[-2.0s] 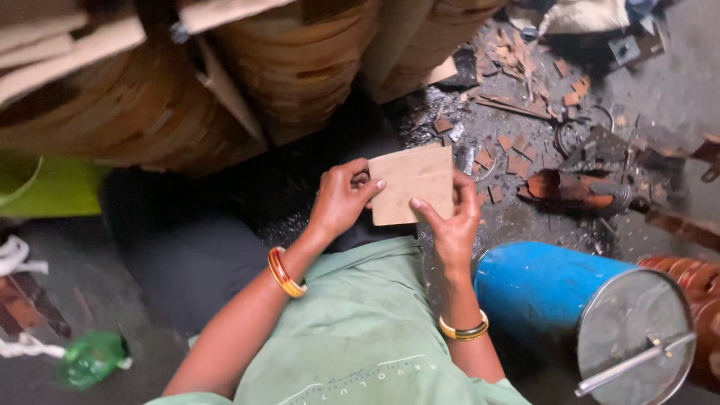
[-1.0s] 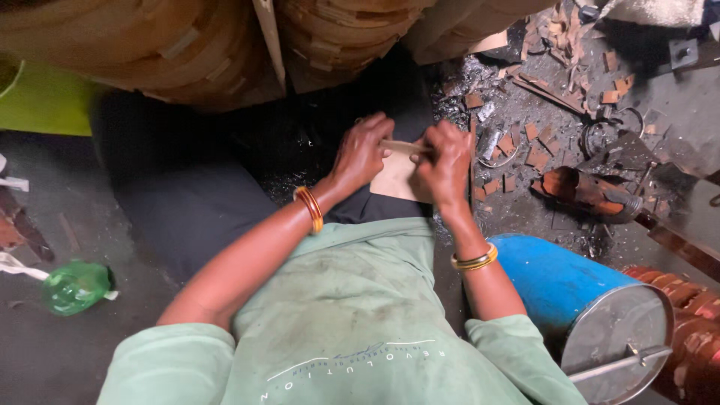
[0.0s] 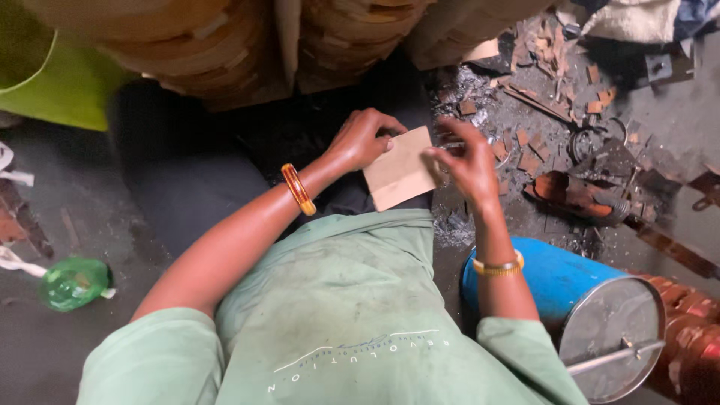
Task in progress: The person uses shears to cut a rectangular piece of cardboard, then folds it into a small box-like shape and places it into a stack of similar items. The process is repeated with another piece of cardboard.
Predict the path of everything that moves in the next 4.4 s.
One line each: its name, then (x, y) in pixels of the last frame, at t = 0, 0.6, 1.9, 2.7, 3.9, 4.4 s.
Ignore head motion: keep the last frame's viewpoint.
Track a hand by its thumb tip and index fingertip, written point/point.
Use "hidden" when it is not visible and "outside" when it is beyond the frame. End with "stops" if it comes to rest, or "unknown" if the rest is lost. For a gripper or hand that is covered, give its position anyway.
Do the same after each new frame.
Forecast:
small tan cardboard square: (402, 169) (397, 179) (412, 192) (411, 156) (391, 195) (386, 174)
left hand: (390, 144)/(403, 130) (390, 156)/(401, 139) (405, 193)/(398, 186) (374, 159)/(384, 148) (388, 191)/(385, 179) (376, 213)/(386, 192)
right hand: (427, 151)/(438, 125) (412, 163)/(421, 147) (417, 189)/(415, 175) (434, 169)/(459, 152) (407, 193)/(412, 182) (386, 204)/(383, 191)

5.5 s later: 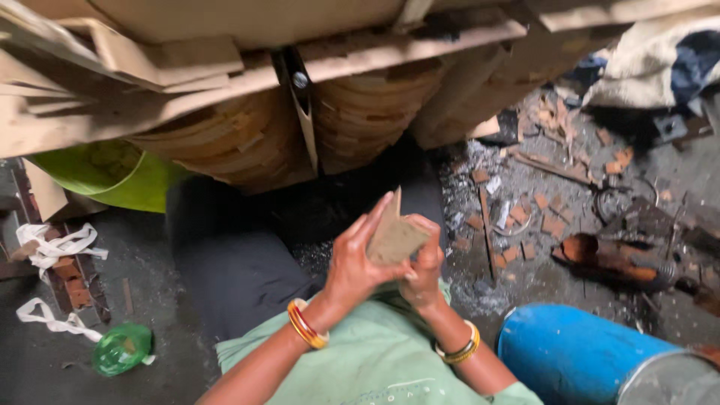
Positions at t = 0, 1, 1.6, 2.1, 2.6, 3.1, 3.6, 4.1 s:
small tan cardboard square: (394, 234) (379, 229) (404, 239) (393, 227) (358, 223) (357, 247) (365, 267) (356, 259)
left hand: (419, 276)/(391, 188) (390, 240)/(375, 204) (378, 265)/(378, 210) (365, 279)/(368, 198) (359, 259)/(343, 217) (357, 281)/(361, 236) (369, 285)/(364, 258) (353, 265)/(355, 242)
right hand: (395, 254)/(408, 220) (381, 243)/(385, 244) (405, 265)/(400, 237) (402, 250)/(400, 244) (393, 228)/(392, 208) (358, 255)/(370, 211) (354, 266)/(364, 239) (362, 251)/(364, 232)

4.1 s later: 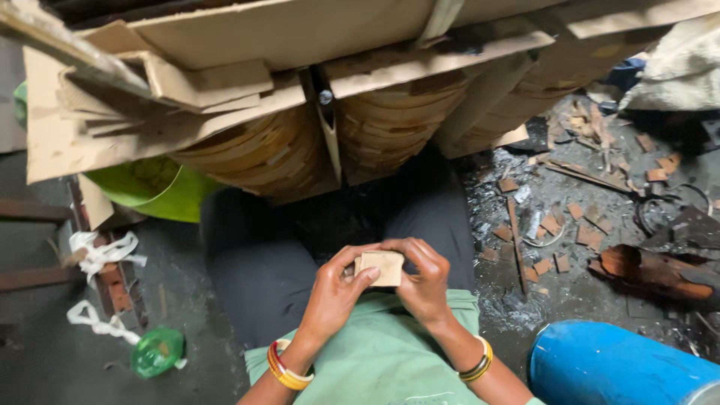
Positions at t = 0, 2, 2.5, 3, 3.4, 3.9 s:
small tan cardboard square: (380, 268) outside outside hidden hidden hidden
left hand: (377, 274)/(380, 251) outside (481, 14)/outside (494, 59)/(497, 37) (124, 188)/(100, 183) (86, 212)/(62, 213)
right hand: (386, 261)/(389, 241) outside (528, 34)/outside unknown

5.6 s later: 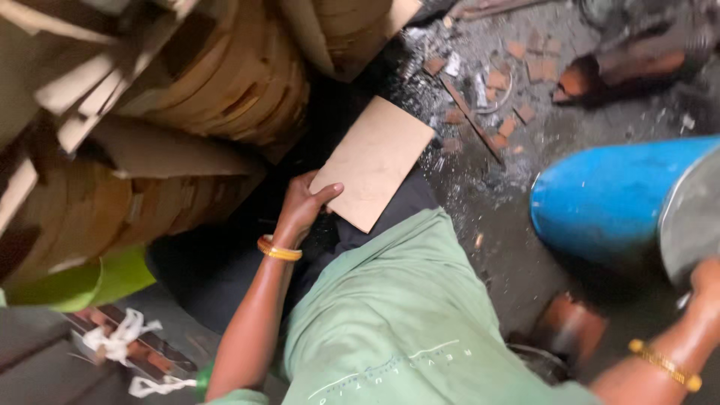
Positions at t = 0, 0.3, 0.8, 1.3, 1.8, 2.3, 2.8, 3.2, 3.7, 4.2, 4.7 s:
rectangular tan cardboard sheet: (372, 163) (385, 152) (384, 127) (404, 146) (405, 147) (407, 154) (376, 157) (375, 170) (377, 171) (386, 175) (377, 172)
metal shears: hidden (679, 205) (450, 236) (442, 234) (439, 231) (431, 230) (429, 230) (426, 232) (423, 228) (422, 225) (418, 223)
left hand: (343, 185)/(341, 179) (347, 173)/(347, 169) (346, 151)/(347, 147) (363, 171)/(364, 160) (362, 173)/(360, 159) (367, 182)/(361, 168) (333, 183)/(335, 175) (332, 195)/(335, 182) (339, 198)/(341, 185) (345, 201)/(345, 186) (332, 196)/(331, 180)

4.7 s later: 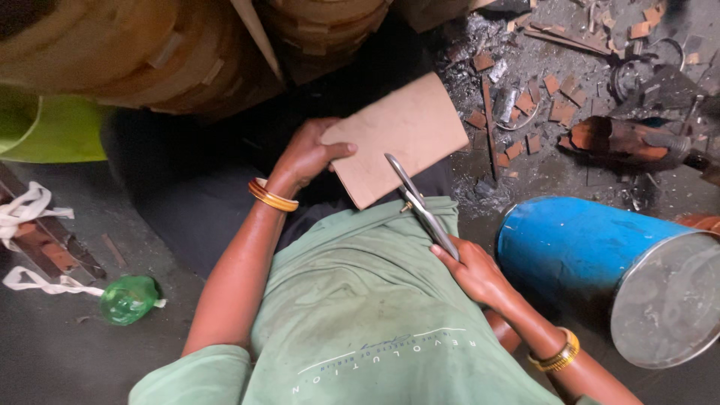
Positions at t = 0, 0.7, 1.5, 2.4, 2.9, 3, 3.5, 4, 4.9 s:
rectangular tan cardboard sheet: (394, 139) (369, 142) (384, 156) (390, 163) (377, 168) (379, 165) (371, 130) (409, 106) (446, 165)
metal shears: (419, 206) (419, 212) (421, 205) (418, 195) (406, 188) (405, 189) (397, 191) (639, 281) (627, 334)
left hand: (350, 145)/(351, 128) (322, 150)/(328, 138) (341, 164)/(346, 153) (352, 180)/(358, 166) (334, 181)/(344, 171) (334, 182)/(343, 174) (340, 130)/(343, 118) (396, 109)/(393, 105) (418, 165)/(419, 160)
right hand: (434, 250)/(440, 249) (434, 253)/(434, 243) (431, 248)/(447, 262) (426, 230)/(442, 245) (413, 219)/(423, 228) (413, 217)/(425, 233) (400, 212)/(416, 226) (578, 280)/(568, 277) (467, 157)/(488, 131)

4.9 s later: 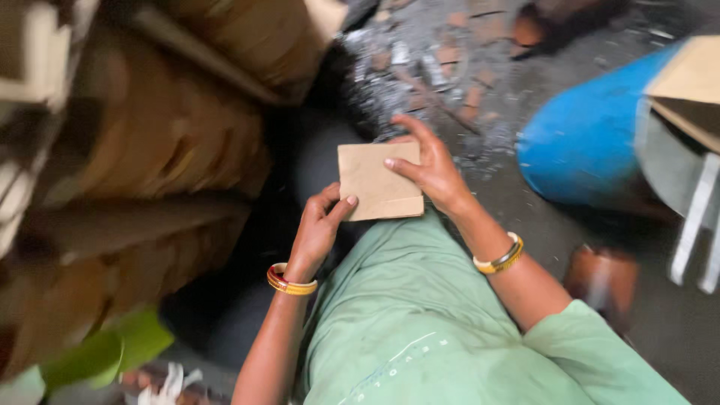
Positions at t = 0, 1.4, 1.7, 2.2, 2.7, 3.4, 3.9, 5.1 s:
rectangular tan cardboard sheet: (380, 180) (352, 208) (353, 215) (368, 214) (365, 209) (343, 205) (351, 203) (376, 228)
left hand: (356, 198)/(360, 190) (334, 198)/(322, 201) (331, 206)/(345, 213) (365, 215)/(366, 204) (375, 206)/(372, 193) (330, 198)/(326, 178) (335, 197)/(328, 181) (396, 242)/(359, 205)
right hand: (388, 163)/(392, 128) (359, 182)/(351, 176) (360, 198)/(356, 193) (376, 218)/(374, 192) (374, 209)/(363, 186) (361, 183)/(344, 146) (358, 181)/(351, 167) (405, 241)/(377, 210)

